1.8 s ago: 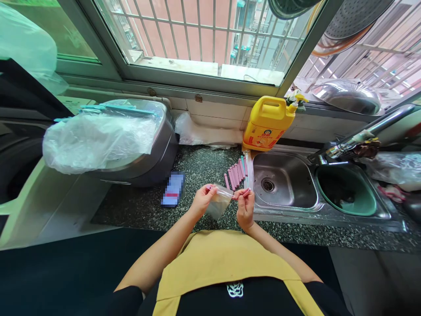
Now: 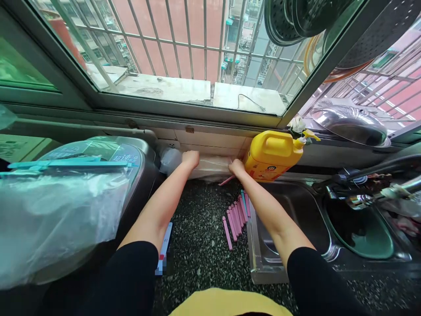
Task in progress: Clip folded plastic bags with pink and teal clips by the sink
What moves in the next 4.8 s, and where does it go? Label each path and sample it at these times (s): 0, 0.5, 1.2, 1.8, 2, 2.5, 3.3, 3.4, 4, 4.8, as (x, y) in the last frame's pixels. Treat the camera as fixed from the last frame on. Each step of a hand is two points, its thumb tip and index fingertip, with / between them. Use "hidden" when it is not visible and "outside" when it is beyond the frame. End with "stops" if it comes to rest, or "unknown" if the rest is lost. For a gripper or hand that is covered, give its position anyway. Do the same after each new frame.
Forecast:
pink sealing clip: (231, 195) (228, 178) (230, 263) (226, 289) (226, 293) (224, 292) (217, 280) (218, 276) (220, 244) (225, 222)
left hand: (196, 158)/(197, 158) (201, 156)/(199, 153) (220, 248)/(215, 255) (219, 280)/(219, 281) (222, 285)/(216, 286) (224, 290)/(215, 294) (218, 282)/(208, 289) (217, 275)/(208, 283) (217, 242)/(215, 243) (223, 228)/(224, 227)

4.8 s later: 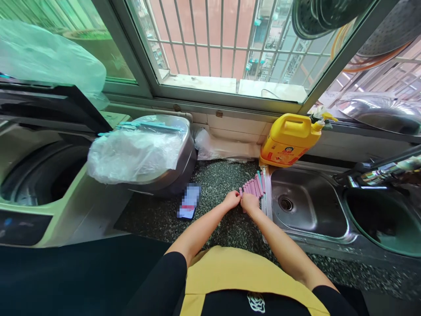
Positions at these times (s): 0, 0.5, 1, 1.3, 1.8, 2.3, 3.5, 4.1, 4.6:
teal sealing clip: (157, 127) (157, 127) (157, 126) (159, 126) (199, 146) (246, 186) (244, 217) (245, 215) (267, 215)
clear plastic bag: (150, 152) (150, 152) (153, 152) (154, 153) (195, 165) (240, 199) (239, 223) (243, 222) (242, 222)
left hand: (240, 196)/(241, 197) (173, 131)/(176, 132) (138, 119)/(138, 126) (142, 119)/(140, 123) (175, 134)/(183, 146) (234, 205)/(224, 206) (234, 202)/(231, 210) (242, 215)/(237, 213) (240, 208)/(232, 213)
right hand: (242, 196)/(243, 197) (212, 158)/(213, 159) (173, 130)/(174, 127) (174, 132)/(174, 130) (217, 156)/(215, 154) (259, 199)/(256, 196) (254, 228)/(248, 222) (256, 228)/(250, 221) (264, 228)/(261, 219)

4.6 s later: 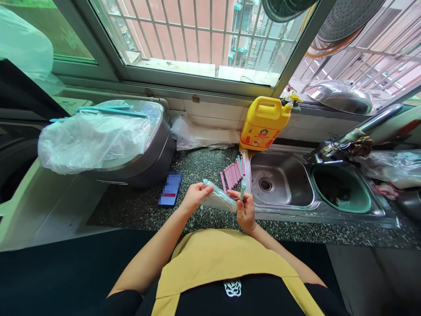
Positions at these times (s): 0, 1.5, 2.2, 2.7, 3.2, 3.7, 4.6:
teal sealing clip: (241, 190) (226, 159) (227, 118) (218, 124) (220, 115) (223, 139) (215, 192)
clear plastic bag: (218, 198) (222, 186) (213, 134) stops
left hand: (215, 186)/(209, 193) (208, 188)/(206, 190) (199, 126)/(200, 125) (201, 127)/(201, 126) (204, 128)/(203, 127) (211, 169)/(214, 178) (209, 192)/(209, 199)
right hand: (238, 201)/(236, 195) (235, 181)/(237, 185) (228, 135)/(228, 138) (222, 135)/(222, 138) (227, 133)/(228, 136) (235, 162)/(236, 168) (224, 204)/(221, 201)

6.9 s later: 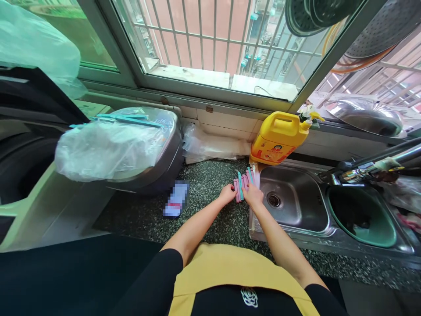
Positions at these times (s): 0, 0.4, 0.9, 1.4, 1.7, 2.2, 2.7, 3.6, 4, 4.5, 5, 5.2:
teal sealing clip: (137, 121) (137, 121) (137, 121) (136, 119) (150, 132) (219, 193) (231, 203) (235, 199) (235, 200) (234, 204) (243, 210) (253, 204)
clear plastic bag: (130, 148) (130, 148) (130, 148) (129, 150) (141, 155) (217, 194) (228, 210) (231, 209) (231, 210) (230, 213) stops
left hand: (236, 192)/(235, 189) (226, 192)/(226, 191) (98, 110)/(102, 113) (110, 111)/(107, 115) (113, 118)/(118, 126) (201, 181)/(200, 192) (217, 187)/(215, 196) (225, 194)/(219, 199) (224, 192)/(220, 196) (228, 194)/(224, 200) (226, 191)/(219, 199) (227, 191)/(219, 200)

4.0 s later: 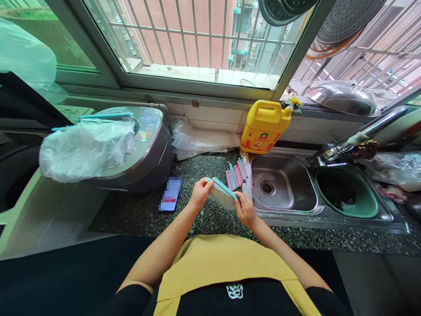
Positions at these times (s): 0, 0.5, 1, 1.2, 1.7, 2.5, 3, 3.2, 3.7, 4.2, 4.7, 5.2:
teal sealing clip: (224, 188) (224, 191) (231, 195) (241, 189) (235, 179) (230, 142) (231, 150) (231, 142) (228, 181) (210, 194) (210, 195) (217, 197)
clear plastic bag: (222, 197) (222, 201) (219, 200) (220, 200) (221, 197) (212, 138) stops
left hand: (213, 180)/(210, 186) (218, 182)/(214, 189) (215, 179)/(211, 189) (216, 179)/(210, 189) (221, 187)/(217, 187) (197, 127)/(198, 128) (199, 129)/(198, 126) (206, 129)/(205, 128) (213, 172)/(212, 181) (200, 188)/(199, 193) (200, 189)/(202, 194) (215, 195)/(212, 198)
right hand: (235, 200)/(231, 194) (228, 198)/(226, 189) (241, 202)/(239, 198) (240, 197)/(239, 196) (232, 188)/(234, 192) (226, 139)/(227, 137) (226, 137)/(228, 140) (230, 132)/(231, 137) (234, 171)/(235, 179) (219, 198)/(217, 197) (219, 198)/(215, 197) (224, 202)/(221, 199)

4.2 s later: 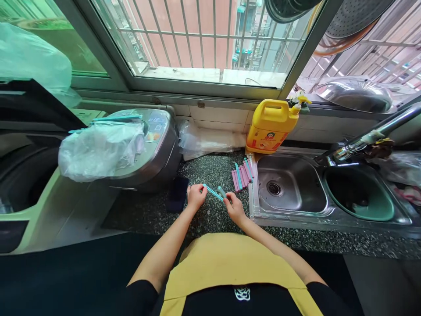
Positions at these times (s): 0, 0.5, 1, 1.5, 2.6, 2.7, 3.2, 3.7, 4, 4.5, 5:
teal sealing clip: (216, 194) (216, 194) (224, 197) (226, 199) (228, 194) (228, 191) (240, 173) (239, 172) (237, 168) hidden hidden
left hand: (206, 187)/(205, 192) (207, 189)/(208, 193) (221, 195)/(219, 198) (221, 197)/(220, 198) (224, 188)/(222, 191) (224, 186)/(223, 190) (239, 185)/(238, 184) (238, 186)/(238, 181) (223, 179)/(224, 174) (93, 116)/(96, 116) (98, 116)/(99, 116)
right hand: (225, 198)/(224, 197) (225, 198)/(222, 197) (231, 202)/(227, 199) (231, 205)/(228, 203) (231, 201)/(229, 199) (231, 200)/(230, 198) (235, 177)/(236, 172) (237, 177)/(238, 176) (233, 172)/(235, 173) (155, 126)/(156, 127) (137, 120)/(137, 119)

